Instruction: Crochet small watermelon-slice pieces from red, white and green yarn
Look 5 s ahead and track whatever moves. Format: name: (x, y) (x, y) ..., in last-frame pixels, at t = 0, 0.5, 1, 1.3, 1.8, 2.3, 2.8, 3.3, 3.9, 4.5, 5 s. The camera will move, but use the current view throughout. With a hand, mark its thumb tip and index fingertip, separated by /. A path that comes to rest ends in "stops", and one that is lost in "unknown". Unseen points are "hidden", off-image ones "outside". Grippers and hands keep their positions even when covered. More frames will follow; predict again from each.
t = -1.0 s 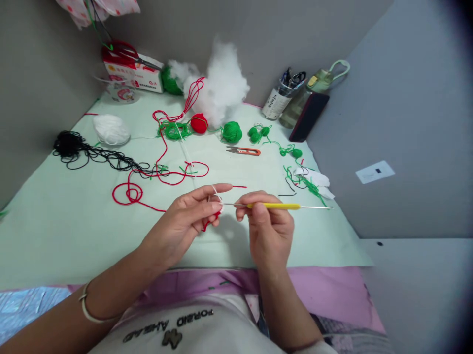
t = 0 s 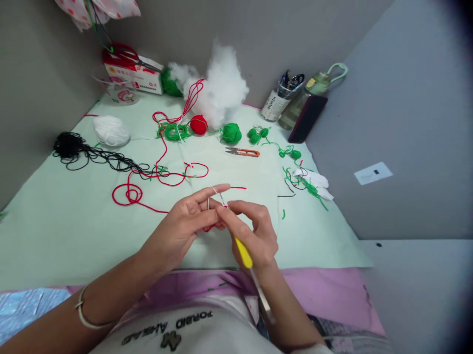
yellow-handled crochet hook: (243, 252) (251, 243) (275, 212) (277, 204) (278, 237) (282, 212) (268, 252) (279, 234) (271, 225) (269, 215) (271, 202)
red and white crochet piece: (220, 214) (220, 217) (226, 212) (225, 216) (227, 215) (230, 224) (223, 213) (219, 212) (225, 211) (224, 215) (224, 215)
left hand: (227, 208)/(230, 187) (232, 207)/(232, 187) (232, 211)/(231, 187) (227, 209)/(231, 191) (229, 210)/(230, 194) (226, 205)/(240, 195) (224, 210)/(226, 193) (226, 207)/(230, 192) (228, 206)/(232, 194) (229, 209)/(232, 189) (227, 212)/(230, 193)
right hand: (232, 222)/(221, 211) (233, 217)/(222, 208) (250, 206)/(238, 205) (261, 204)/(246, 209) (249, 223)/(236, 217) (261, 213)/(245, 216) (238, 228)/(226, 221) (247, 220)/(235, 212) (246, 212)/(236, 206) (246, 209)/(236, 208) (257, 202)/(245, 205)

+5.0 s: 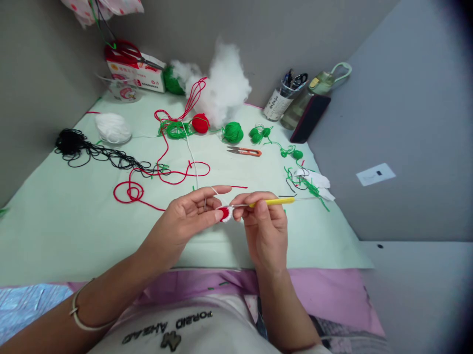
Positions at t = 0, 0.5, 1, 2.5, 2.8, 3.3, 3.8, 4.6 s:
yellow-handled crochet hook: (273, 202) (281, 225) (245, 256) (273, 202) (270, 211) (277, 204) (237, 257) (269, 224)
right hand: (258, 201)/(246, 204) (255, 217)/(240, 216) (234, 222)/(221, 213) (260, 200)/(248, 203) (249, 205)/(239, 205) (261, 203)/(248, 209) (228, 223)/(217, 214) (241, 213)/(232, 206)

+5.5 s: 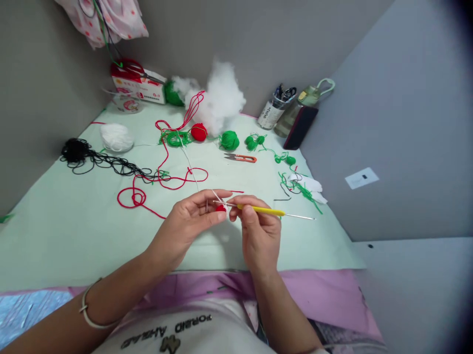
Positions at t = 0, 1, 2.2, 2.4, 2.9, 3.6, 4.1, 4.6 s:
yellow-handled crochet hook: (262, 210) (241, 167) (186, 179) (186, 177) (185, 175) (187, 177) (188, 181) (182, 183)
red and white crochet piece: (222, 209) (215, 169) (193, 167) (195, 165) (196, 165) (198, 166) (200, 169) (196, 164)
orange thread snips: (241, 158) (241, 158) (238, 161) (232, 163) (215, 178) (215, 179) (211, 183) (248, 169)
left hand: (231, 213)/(232, 195) (221, 166)/(220, 160) (194, 160)/(193, 157) (196, 155)/(193, 159) (200, 153)/(195, 160) (200, 155)/(196, 161) (203, 158)/(199, 163) (195, 155)/(191, 158)
right hand: (243, 206)/(235, 203) (219, 164)/(220, 165) (241, 159)/(236, 159) (235, 153)/(228, 154) (209, 169)/(213, 167) (210, 168)/(214, 165) (207, 169)/(211, 170) (218, 167)/(220, 150)

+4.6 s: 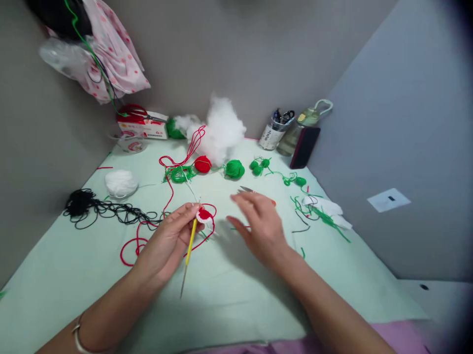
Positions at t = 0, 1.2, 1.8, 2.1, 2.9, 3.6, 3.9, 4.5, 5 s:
yellow-handled crochet hook: (191, 243) (269, 302) (269, 290) (268, 273) outside (278, 291) (291, 320) (273, 301) (276, 294)
red and white crochet piece: (204, 215) (226, 282) (218, 281) (218, 280) (216, 285) (215, 285) (215, 282) (221, 287) (220, 288)
left hand: (203, 206)/(198, 208) (229, 278)/(226, 250) (225, 282)/(220, 247) (223, 280)/(218, 243) (220, 282)/(216, 250) (220, 282)/(219, 251) (213, 276)/(210, 253) (229, 292)/(223, 252) (229, 286)/(224, 254)
right hand: (229, 214)/(229, 197) (233, 284)/(223, 280) (237, 277)/(225, 273) (242, 268)/(234, 266) (238, 311)/(219, 312) (256, 278)/(242, 287) (257, 293)/(243, 298) (238, 290)/(224, 291) (249, 283)/(237, 287)

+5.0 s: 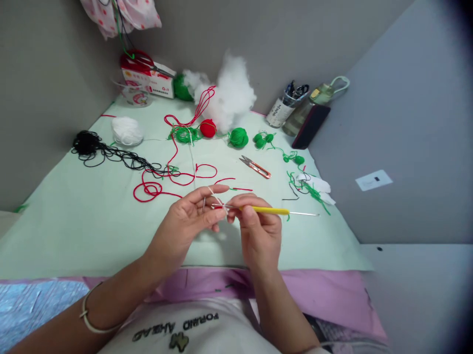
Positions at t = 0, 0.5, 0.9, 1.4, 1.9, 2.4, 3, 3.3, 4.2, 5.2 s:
yellow-handled crochet hook: (266, 210) (264, 204) (268, 202) (259, 247) (265, 215) (266, 210) (276, 205) (279, 229) (274, 203) (270, 219)
right hand: (245, 204)/(235, 205) (245, 201)/(236, 202) (252, 200)/(239, 206) (228, 224)/(215, 216) (241, 206)/(229, 205) (244, 204)/(233, 203) (258, 204)/(245, 207) (249, 220)/(235, 215) (260, 201)/(247, 207) (240, 212)/(228, 209)

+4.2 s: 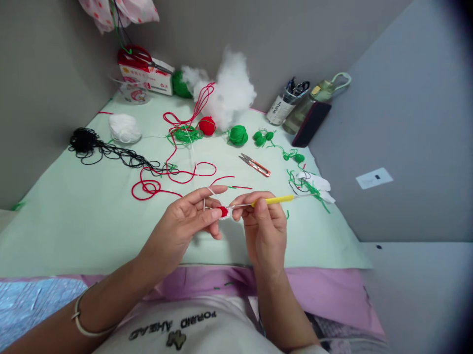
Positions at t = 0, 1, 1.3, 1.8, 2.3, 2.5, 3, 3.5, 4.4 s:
yellow-handled crochet hook: (273, 201) (269, 217) (281, 215) (274, 203) (279, 236) (282, 218) (284, 211) (286, 215) (248, 251)
right hand: (259, 198)/(247, 205) (239, 210)/(227, 207) (251, 208)/(239, 205) (258, 202)/(244, 205) (249, 221)/(235, 215) (253, 214)/(239, 211) (257, 208)/(242, 207) (254, 209)/(242, 205) (233, 222)/(222, 213)

